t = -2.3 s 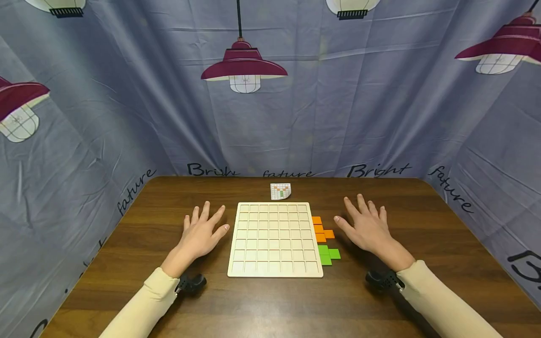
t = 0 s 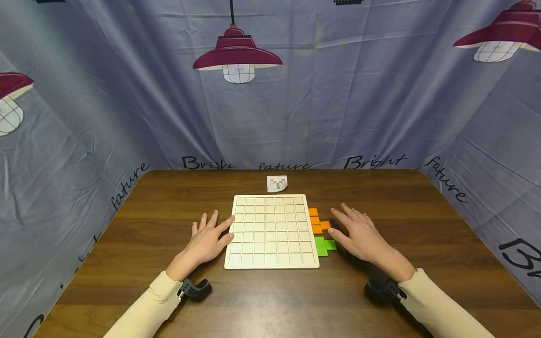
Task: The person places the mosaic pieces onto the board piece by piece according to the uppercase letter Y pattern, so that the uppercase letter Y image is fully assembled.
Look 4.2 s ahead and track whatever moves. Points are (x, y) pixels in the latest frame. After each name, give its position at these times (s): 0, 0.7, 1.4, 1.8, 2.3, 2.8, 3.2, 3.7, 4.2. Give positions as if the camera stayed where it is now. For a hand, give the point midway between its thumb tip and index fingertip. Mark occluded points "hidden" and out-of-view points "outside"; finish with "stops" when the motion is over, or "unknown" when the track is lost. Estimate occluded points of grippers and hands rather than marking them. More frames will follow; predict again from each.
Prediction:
green square mosaic tile: (330, 245) (330, 245) (330, 245) (330, 246) (330, 247) (330, 240) (313, 237) (289, 236) (273, 242)
right hand: (337, 220) (331, 240) (331, 247) (332, 249) (333, 249) (332, 242) (314, 238) (290, 238) (275, 244)

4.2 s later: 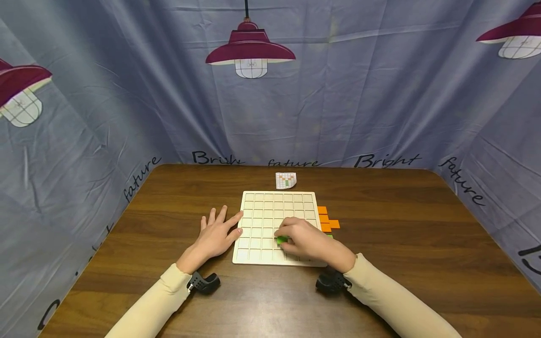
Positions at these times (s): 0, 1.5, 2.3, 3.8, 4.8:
right hand: (283, 242) (281, 245) (281, 244) (326, 237) (331, 236)

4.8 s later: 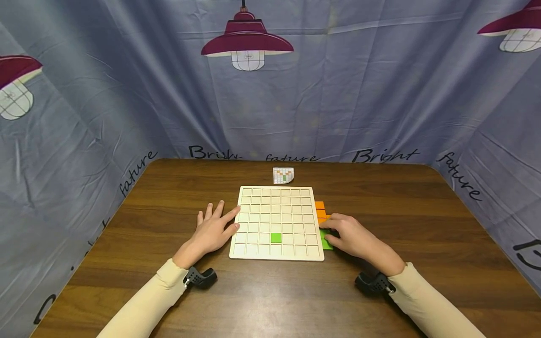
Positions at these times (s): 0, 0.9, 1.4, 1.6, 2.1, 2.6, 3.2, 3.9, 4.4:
green square mosaic tile: (325, 234) (331, 233) (331, 234) (332, 234) (331, 234) (332, 233) (332, 231) (317, 224) (293, 222)
right hand: (328, 232) (335, 233) (335, 236) (335, 236) (335, 236) (335, 235) (335, 233) (320, 226) (296, 223)

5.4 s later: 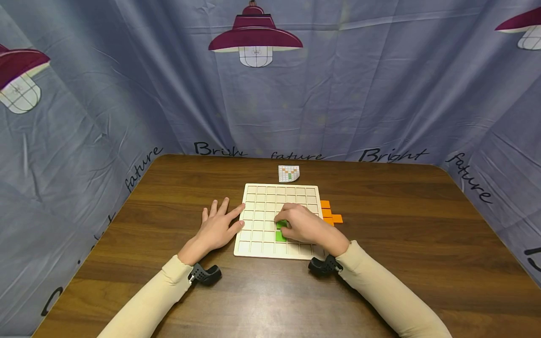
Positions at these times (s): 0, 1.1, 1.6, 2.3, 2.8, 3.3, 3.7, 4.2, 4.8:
right hand: (284, 226) (283, 226) (284, 226) (283, 225) (296, 222) (328, 233) (341, 241) (340, 245) (336, 248)

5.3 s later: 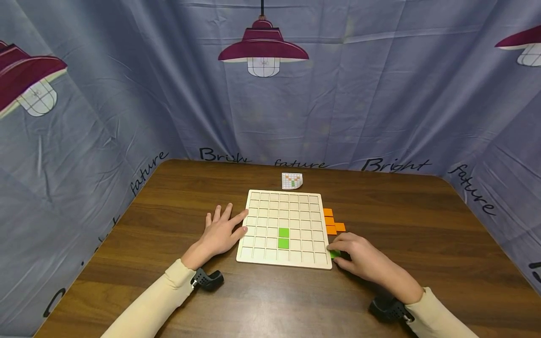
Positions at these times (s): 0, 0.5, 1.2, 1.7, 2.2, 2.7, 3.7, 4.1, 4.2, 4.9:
green square mosaic tile: (335, 253) (336, 253) (336, 249) (319, 235) (303, 223) (292, 220) (284, 221) stops
right hand: (336, 256) (337, 255) (336, 250) (320, 238) (304, 225) (294, 222) (285, 222) stops

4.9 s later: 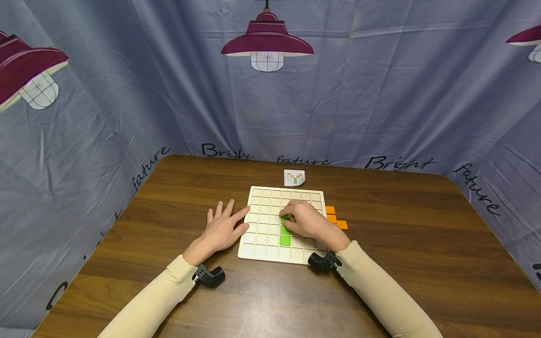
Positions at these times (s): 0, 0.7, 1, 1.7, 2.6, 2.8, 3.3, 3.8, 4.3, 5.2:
orange square mosaic tile: (341, 224) (341, 224) (341, 224) (341, 224) (341, 224) (342, 224) (343, 224) (343, 224) (342, 223) (318, 215)
right hand: (286, 219) (296, 217) (316, 218) (342, 222) (343, 224) (343, 224) (344, 225) (344, 225) (344, 225) (318, 218)

